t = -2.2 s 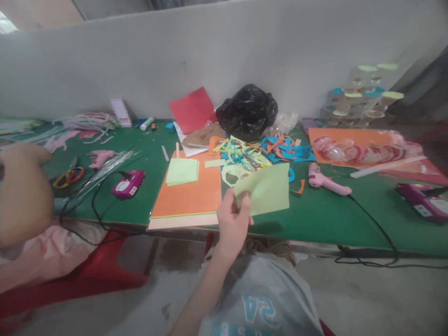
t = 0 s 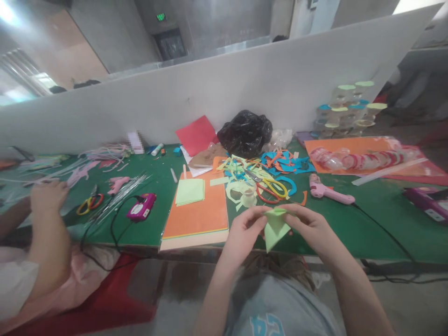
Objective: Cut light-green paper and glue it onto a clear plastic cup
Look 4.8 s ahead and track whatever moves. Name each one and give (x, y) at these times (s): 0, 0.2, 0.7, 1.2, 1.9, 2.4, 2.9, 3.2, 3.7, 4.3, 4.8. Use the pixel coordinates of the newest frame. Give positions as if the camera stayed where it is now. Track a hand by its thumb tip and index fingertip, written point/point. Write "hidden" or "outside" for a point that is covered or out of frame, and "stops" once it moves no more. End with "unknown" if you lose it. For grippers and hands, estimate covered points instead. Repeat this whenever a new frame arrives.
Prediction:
light-green paper sheet: (275, 229) (273, 227) (275, 217) (272, 212) (281, 224) (282, 226) (280, 234) (276, 236) (271, 235) (271, 231) (261, 227)
left hand: (268, 217)/(272, 213) (264, 217)/(269, 215) (267, 209)/(269, 208) (268, 212)/(273, 213) (275, 223)/(283, 211) (277, 225)/(284, 212) (276, 223)/(273, 212) (274, 219)/(275, 223) (267, 214)/(269, 221) (260, 211)/(263, 221) (251, 209)/(255, 220)
right hand: (280, 216)/(274, 211) (282, 217)/(274, 208) (292, 215)/(279, 213) (297, 223)/(277, 219) (284, 215)/(283, 217) (283, 215)/(282, 218) (277, 219)/(275, 224) (273, 221)/(268, 226) (269, 219)/(269, 228) (270, 219)/(281, 233) (265, 221)/(282, 239)

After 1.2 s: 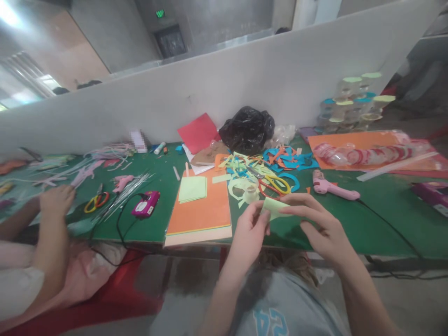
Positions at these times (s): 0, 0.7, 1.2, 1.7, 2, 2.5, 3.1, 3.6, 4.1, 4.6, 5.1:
light-green paper sheet: (274, 208) (284, 220) (285, 222) (283, 230) (279, 232) (274, 230) (274, 227) (263, 223) (255, 218) (243, 157) (225, 151)
left hand: (271, 208)/(275, 209) (278, 218)/(286, 207) (280, 221)/(287, 208) (279, 219)/(275, 208) (277, 214)/(278, 219) (269, 210)/(271, 217) (263, 207)/(266, 217) (254, 205)/(257, 216) (245, 201)/(248, 211) (229, 149)/(225, 149) (228, 148)/(228, 155)
right hand: (300, 219)/(280, 214) (287, 211)/(285, 213) (286, 211)/(285, 214) (279, 215)/(277, 220) (276, 217)/(271, 222) (272, 215)/(272, 224) (272, 215)/(284, 229) (267, 217)/(285, 234) (263, 219)/(275, 240) (257, 161)/(261, 177) (260, 168)/(265, 174)

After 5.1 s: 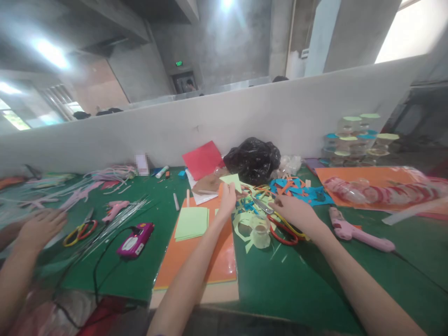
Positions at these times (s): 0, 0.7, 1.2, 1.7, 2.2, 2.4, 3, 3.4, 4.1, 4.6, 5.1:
light-green paper sheet: (232, 181) (234, 181) (233, 180) (240, 179) (223, 177) (234, 180) (244, 194) (245, 193) (227, 176) (240, 178) (243, 177)
scissors with red and yellow handles: (279, 223) (278, 215) (281, 195) (273, 202) (272, 198) (272, 197) (272, 196) (271, 196) (271, 196) (272, 206) (270, 208)
left hand: (235, 179)/(235, 186) (238, 187)/(235, 191) (236, 184)/(235, 190) (244, 186)/(242, 188) (230, 181)/(229, 182) (237, 184)/(236, 181) (243, 196)/(249, 193) (243, 197)/(248, 193) (232, 181)/(230, 186) (240, 186)/(241, 187) (241, 187)/(241, 187)
right hand: (271, 202)/(277, 209) (273, 213)/(283, 219) (268, 199)/(277, 199) (262, 204)/(269, 204) (268, 205)/(275, 198) (271, 204)/(277, 197) (274, 204)/(278, 197) (274, 205)/(277, 197) (267, 203)/(271, 195) (261, 208)/(264, 207) (258, 210)/(265, 215)

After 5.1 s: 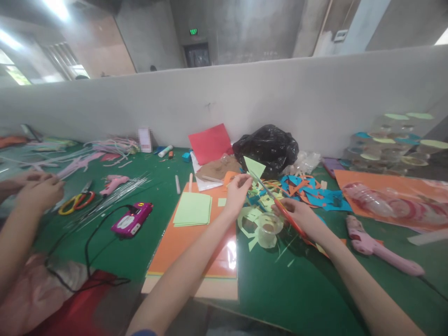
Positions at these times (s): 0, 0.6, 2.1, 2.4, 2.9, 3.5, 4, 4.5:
light-green paper sheet: (255, 168) (259, 170) (262, 174) (262, 175) (259, 177) (261, 177) (258, 180) (256, 180)
left hand: (252, 178)/(251, 179) (253, 181)/(253, 181) (260, 185)/(258, 190) (259, 184)/(257, 189) (260, 184)/(256, 191) (255, 181)/(253, 180) (247, 175)/(250, 171) (242, 174)/(242, 174)

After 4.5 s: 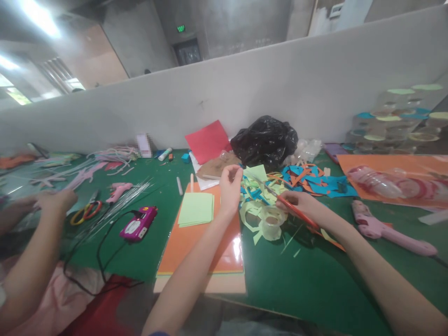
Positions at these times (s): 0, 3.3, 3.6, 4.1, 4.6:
scissors with red and yellow handles: (282, 200) hidden (294, 195) stops
left hand: (240, 170)/(240, 169) (253, 180)/(251, 170) (270, 192)/(270, 188) stops

